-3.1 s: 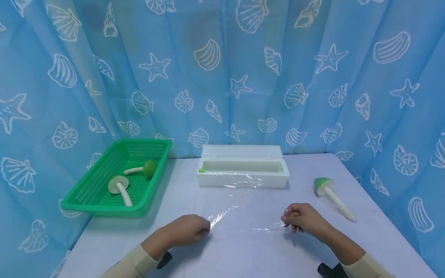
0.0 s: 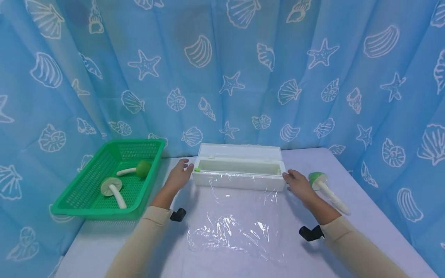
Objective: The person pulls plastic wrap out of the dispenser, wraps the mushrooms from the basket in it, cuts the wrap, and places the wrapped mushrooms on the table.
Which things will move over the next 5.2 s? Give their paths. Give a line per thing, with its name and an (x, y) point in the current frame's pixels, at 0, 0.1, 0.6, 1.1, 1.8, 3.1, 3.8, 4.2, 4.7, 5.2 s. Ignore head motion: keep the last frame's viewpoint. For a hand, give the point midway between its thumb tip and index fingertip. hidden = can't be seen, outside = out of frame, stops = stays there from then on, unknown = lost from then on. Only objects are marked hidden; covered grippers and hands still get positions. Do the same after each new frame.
white plastic wrap dispenser: (239, 170) (239, 170) (233, 163) (232, 160) stops
green-capped mushroom: (114, 191) (114, 191) (114, 191) (114, 191) (114, 191) (121, 201) (119, 182) (118, 172) (133, 148) (166, 143)
left hand: (196, 162) (196, 163) (194, 162) (194, 158) (178, 139) (124, 182) (130, 184) (128, 170) (140, 150) (169, 147)

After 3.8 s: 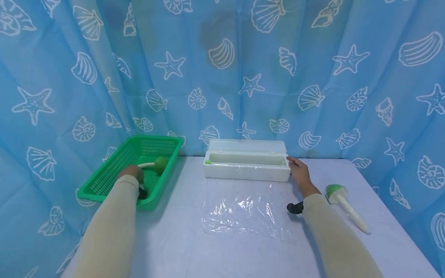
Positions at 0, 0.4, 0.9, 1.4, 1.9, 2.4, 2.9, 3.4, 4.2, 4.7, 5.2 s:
clear plastic wrap sheet: (245, 211) (245, 211) (245, 211) (245, 211) (245, 211) (245, 211) (245, 211) (245, 211) (245, 205) (245, 194) (246, 190)
green-capped mushroom: (139, 173) (139, 163) (153, 142) (184, 139) (231, 173) (252, 199) (256, 212) (254, 214) (251, 211) (252, 201) (251, 194)
left hand: (148, 177) (147, 163) (160, 145) (187, 144) (226, 173) (246, 198) (248, 208) (243, 211) (217, 224) (220, 195) (225, 194)
right hand: (291, 158) (290, 158) (291, 158) (290, 157) (291, 158) (291, 157) (291, 158) (294, 163) (282, 229) (280, 198) (273, 192)

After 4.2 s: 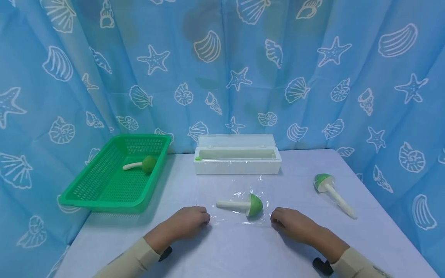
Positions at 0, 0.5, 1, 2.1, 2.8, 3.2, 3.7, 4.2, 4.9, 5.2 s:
clear plastic wrap sheet: (238, 201) (237, 189) (237, 185) (239, 174) (238, 172) (239, 176) stops
green-capped mushroom: (243, 205) (244, 196) (243, 189) (244, 173) stops
left hand: (210, 221) (212, 191) (217, 190) (220, 174) (218, 172) (221, 176) (219, 177) (220, 176) (203, 167) (203, 157)
right hand: (274, 220) (271, 191) (264, 185) (265, 172) (264, 171) (264, 174) (264, 174) (266, 176) (260, 160) (239, 153)

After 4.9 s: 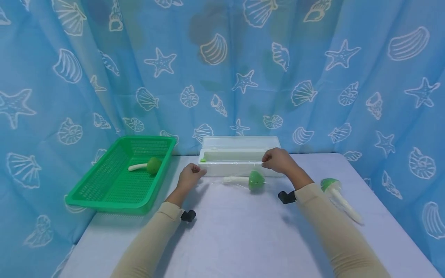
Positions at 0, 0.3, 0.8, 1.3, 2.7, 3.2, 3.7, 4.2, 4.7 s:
left hand: (208, 169) (208, 159) (213, 160) (212, 161) (214, 162) stops
right hand: (265, 163) (244, 156) (212, 159) (208, 161) (282, 159) (277, 163) (271, 159) (271, 165) (266, 164)

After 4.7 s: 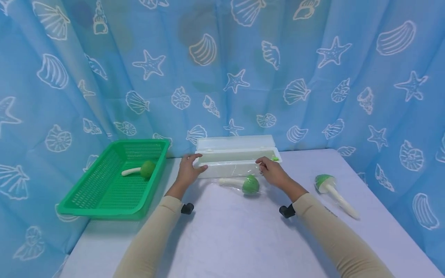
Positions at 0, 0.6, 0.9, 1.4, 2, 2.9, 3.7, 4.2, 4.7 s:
clear plastic wrap sheet: (239, 181) (234, 180) (234, 180) (237, 184) (239, 182) (247, 186) (255, 175) stops
green-capped mushroom: (242, 184) (240, 183) (240, 180) (239, 183) (242, 183) (246, 187) (254, 176) stops
left hand: (210, 161) (212, 170) (219, 182) (234, 197) (232, 187) (239, 189) (248, 186) (249, 186) (238, 182)
right hand: (260, 164) (250, 174) (251, 169) (247, 171) (250, 170) (264, 182) (261, 154) (261, 156) (264, 155)

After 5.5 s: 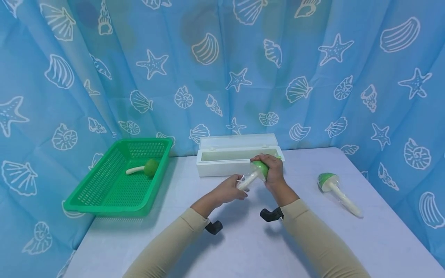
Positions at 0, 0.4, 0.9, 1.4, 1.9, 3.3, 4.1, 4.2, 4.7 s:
clear plastic wrap sheet: (253, 176) (252, 178) (252, 180) (256, 173) (260, 166) (359, 185) (353, 186) stops
green-capped mushroom: (254, 175) (253, 176) (253, 179) (259, 171) (260, 165) (358, 184) (352, 184) stops
left hand: (248, 185) (251, 191) (252, 191) (248, 187) (254, 185) (210, 185) (204, 181) (204, 178) (207, 159)
right hand: (259, 156) (254, 156) (258, 158) (270, 148) (256, 174) (365, 186) (358, 173) (346, 168) (287, 156)

